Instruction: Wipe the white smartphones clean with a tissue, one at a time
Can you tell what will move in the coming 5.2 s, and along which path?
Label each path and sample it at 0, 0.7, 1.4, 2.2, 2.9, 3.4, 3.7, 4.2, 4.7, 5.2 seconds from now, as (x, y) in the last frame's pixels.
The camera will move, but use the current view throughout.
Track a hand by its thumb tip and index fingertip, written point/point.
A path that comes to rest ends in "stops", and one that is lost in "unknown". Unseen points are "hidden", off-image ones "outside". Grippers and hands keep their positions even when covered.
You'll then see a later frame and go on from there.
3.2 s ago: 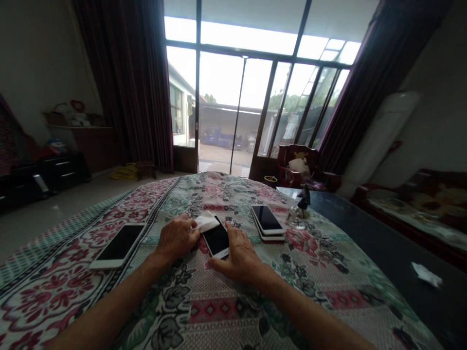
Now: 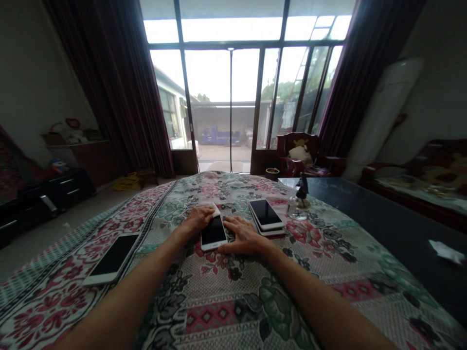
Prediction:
white tissue: (215, 211) (216, 214) (218, 233) (216, 210) (214, 216) (216, 210) (219, 223) (214, 226) stops
left hand: (214, 214)/(220, 217) (215, 219)/(221, 223) (214, 238)/(223, 241) (212, 212)/(219, 212) (209, 221)/(218, 221) (212, 214)/(220, 215) (215, 229)/(226, 230) (208, 231)/(218, 231) unknown
right hand: (219, 253)/(218, 226) (218, 253)/(219, 222) (218, 253)/(222, 222) (217, 243)/(221, 224) (218, 246)/(219, 224) (217, 246)/(221, 223) (218, 246)/(224, 218) (218, 249)/(221, 223) stops

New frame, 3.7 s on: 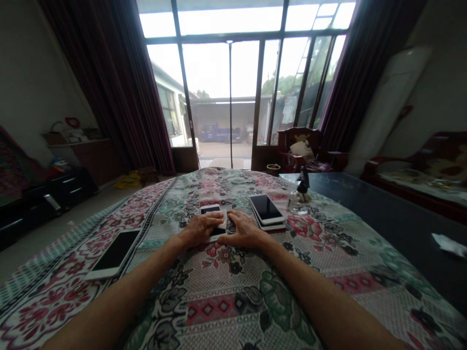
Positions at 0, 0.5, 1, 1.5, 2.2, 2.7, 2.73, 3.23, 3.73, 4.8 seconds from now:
white tissue: (220, 219) (214, 222) (214, 221) (214, 221) (215, 204) (216, 218) (216, 221) (214, 214) (219, 209) hidden
right hand: (218, 242)/(225, 214) (218, 244)/(221, 219) stops

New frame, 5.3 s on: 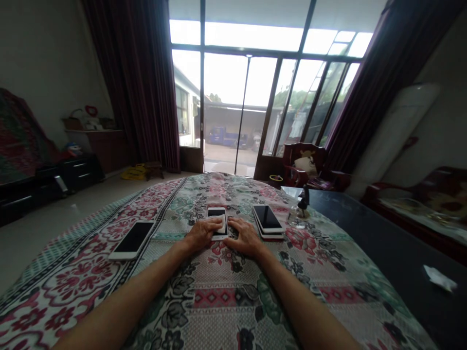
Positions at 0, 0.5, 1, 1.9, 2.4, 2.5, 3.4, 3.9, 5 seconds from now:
white smartphone: (217, 223) (217, 222) (217, 223) (217, 222) (217, 221) (218, 221) (215, 226) (214, 234) (214, 235)
white tissue: (220, 225) (220, 227) (220, 221) (222, 226) (221, 224) (221, 218) (221, 211) stops
left hand: (213, 230)/(228, 229) (213, 233)/(224, 231) (214, 225)/(224, 226) (215, 235)/(230, 232) (213, 230)/(226, 228) (213, 224)/(225, 222) (215, 216)/(225, 214) (212, 221)/(224, 217) (214, 221)/(225, 217)
right hand: (225, 241)/(225, 224) (223, 242)/(226, 220) (223, 241)/(225, 222) (223, 241)/(226, 221) (223, 239)/(225, 221) (223, 238)/(225, 221) (221, 242)/(223, 226) (217, 260)/(224, 224) (217, 263)/(224, 225)

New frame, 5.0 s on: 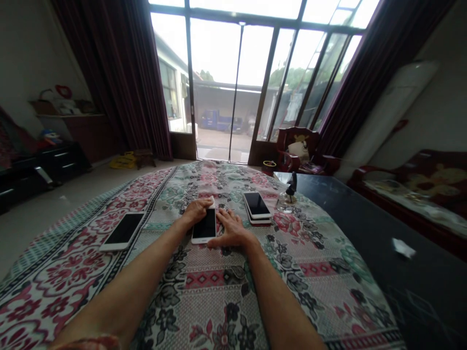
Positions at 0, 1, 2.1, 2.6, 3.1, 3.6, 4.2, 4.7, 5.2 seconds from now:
white tissue: (212, 202) (213, 212) (207, 236) (203, 237) (211, 234) (194, 236) (205, 237) (208, 233) (197, 235)
left hand: (205, 210)/(216, 204) (204, 216)/(217, 213) (195, 240)/(210, 241) (201, 240)/(205, 242) (208, 237)/(216, 241) (193, 235)/(199, 243) (202, 239)/(211, 245) (205, 238)/(212, 245) (190, 237)/(200, 242)

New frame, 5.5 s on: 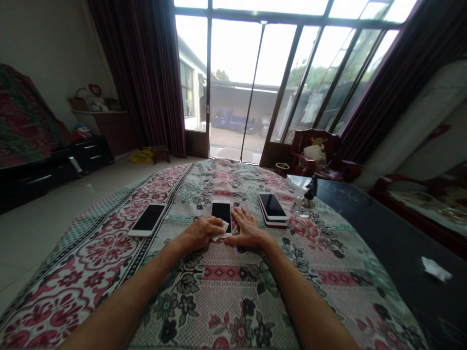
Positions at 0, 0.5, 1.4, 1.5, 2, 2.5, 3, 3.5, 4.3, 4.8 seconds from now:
white tissue: (220, 229) (217, 232) (211, 225) (212, 222) (214, 205) (215, 209) (216, 217) (218, 225) (217, 228) (223, 214)
left hand: (217, 233)/(225, 240) (212, 232)/(221, 239) (208, 224)/(215, 229) (208, 223)/(216, 226) (213, 204)/(220, 205) (212, 210)/(222, 211) (212, 221)/(224, 223) (215, 233)/(224, 234) (214, 232)/(224, 230) unknown

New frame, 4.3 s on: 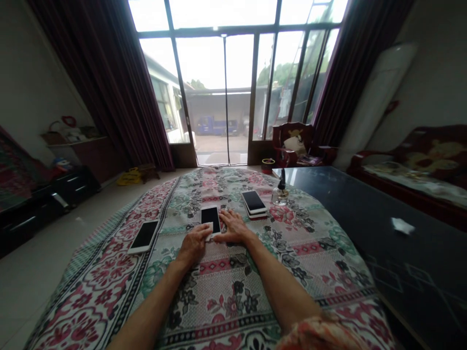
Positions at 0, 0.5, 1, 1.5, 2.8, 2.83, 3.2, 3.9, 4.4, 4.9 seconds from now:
white tissue: (208, 230) (212, 218) (215, 207) (217, 214) (212, 217) (212, 216) (211, 207) (215, 227) (211, 221) (214, 204)

